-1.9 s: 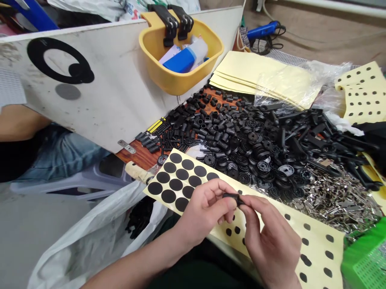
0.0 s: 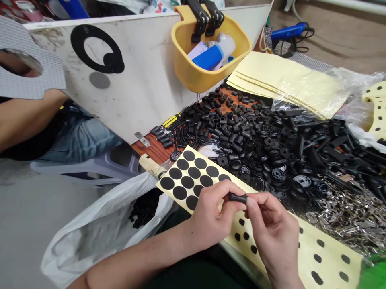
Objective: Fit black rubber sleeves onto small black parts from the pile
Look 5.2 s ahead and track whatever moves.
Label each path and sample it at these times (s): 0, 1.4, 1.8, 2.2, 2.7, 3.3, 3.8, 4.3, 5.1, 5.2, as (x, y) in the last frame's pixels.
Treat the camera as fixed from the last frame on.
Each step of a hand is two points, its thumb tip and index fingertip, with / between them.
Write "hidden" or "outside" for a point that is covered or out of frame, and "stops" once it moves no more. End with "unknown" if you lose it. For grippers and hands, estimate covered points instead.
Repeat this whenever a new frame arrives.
black rubber sleeve: (237, 198) (161, 152) (167, 149) stops
black rubber sleeve: hidden hidden hidden hidden (208, 159) (201, 180) (229, 184) (237, 200) (243, 209) (241, 208)
small black ribbed pin: hidden hidden hidden hidden hidden (214, 158) (254, 167) (248, 202) (254, 213) (252, 212)
left hand: (241, 202)/(244, 203) (162, 154)/(161, 153) (164, 153)/(162, 151) (162, 160)/(165, 160) (205, 161)/(212, 170) (210, 188)/(205, 184) (237, 196)/(236, 188) (246, 205)/(250, 198) (246, 215)/(249, 211) (246, 215)/(249, 211)

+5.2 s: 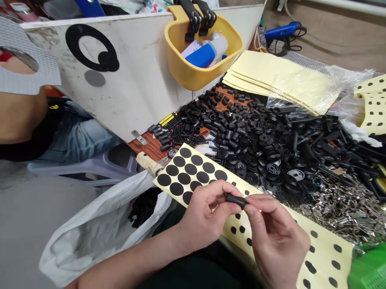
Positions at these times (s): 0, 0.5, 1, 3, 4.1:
black rubber sleeve: (235, 200) (235, 199) (237, 199) (153, 140) hidden
left hand: (239, 206)/(241, 202) (239, 204)/(241, 202) (239, 203)/(245, 203) (151, 144)/(152, 138) (196, 132)/(201, 133)
right hand: (248, 205)/(247, 208) (246, 201)/(244, 208) (249, 203)/(247, 205) (214, 172)/(215, 177) (244, 164)/(247, 157)

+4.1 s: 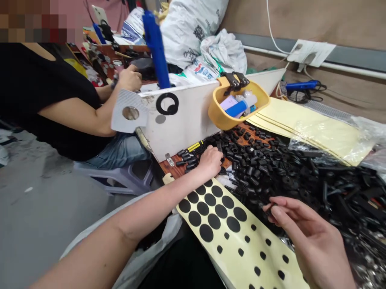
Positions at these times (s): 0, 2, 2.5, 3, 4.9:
black rubber sleeve: hidden (270, 258) (185, 180) (187, 176) hidden
left hand: (220, 162)/(224, 163) (281, 272)/(276, 261) (184, 182)/(188, 179) (185, 177)/(187, 176) (245, 183)/(250, 187)

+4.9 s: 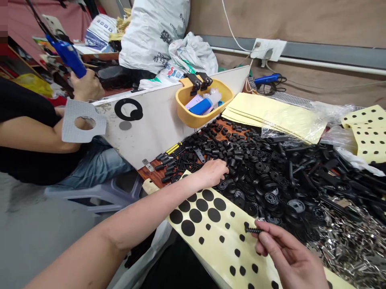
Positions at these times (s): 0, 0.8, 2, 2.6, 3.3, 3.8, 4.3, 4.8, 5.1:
black rubber sleeve: (227, 174) (245, 220) (246, 228) (243, 222) (246, 225) (244, 227) (247, 233) (244, 231) (246, 235)
small black ribbed pin: hidden (253, 224) (255, 234) (252, 227) (255, 230) (253, 232) (253, 235) stops
left hand: (222, 176)/(226, 179) (254, 226)/(254, 220) (249, 232)/(255, 228) (248, 226)/(254, 223) (248, 231)/(254, 227) (246, 231)/(254, 228) (246, 232)/(257, 238) (246, 235)/(253, 237) (249, 235)/(257, 241)

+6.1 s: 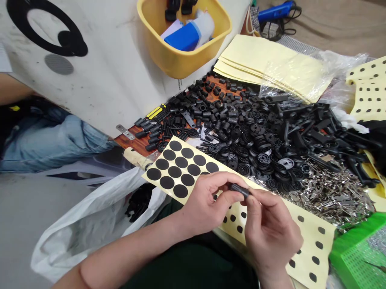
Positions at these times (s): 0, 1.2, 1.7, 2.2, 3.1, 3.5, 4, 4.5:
black rubber sleeve: (239, 189) (228, 180) (147, 154) (151, 151) hidden hidden hidden hidden
small black ribbed pin: hidden hidden hidden hidden (209, 131) (227, 131) (236, 159) (245, 185)
left hand: (240, 194)/(249, 192) (240, 189)/(241, 186) (147, 157)/(147, 154) (148, 156)/(146, 153) (161, 154)/(166, 158) (205, 158)/(208, 159) (211, 133)/(216, 136) (222, 141)/(223, 135)
right hand: (247, 199)/(248, 195) (243, 188)/(238, 196) unknown

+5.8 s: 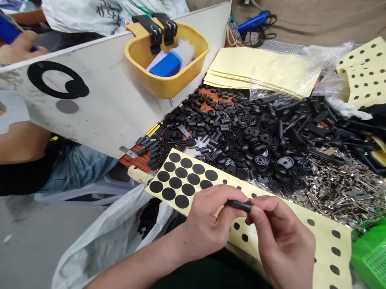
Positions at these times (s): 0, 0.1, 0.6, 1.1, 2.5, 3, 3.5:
black rubber sleeve: (239, 206) (241, 205) (237, 202) (234, 204) (222, 201) (145, 137) hidden
left hand: (239, 205)/(249, 207) (239, 205)/(248, 206) (236, 206)/(242, 203) (240, 214)/(239, 205) (238, 225)/(226, 199) (143, 138)/(146, 137) (149, 138)/(152, 133)
right hand: (253, 205)/(249, 209) (256, 207)/(253, 209) (246, 201)/(243, 211) (247, 212)/(244, 214) unknown

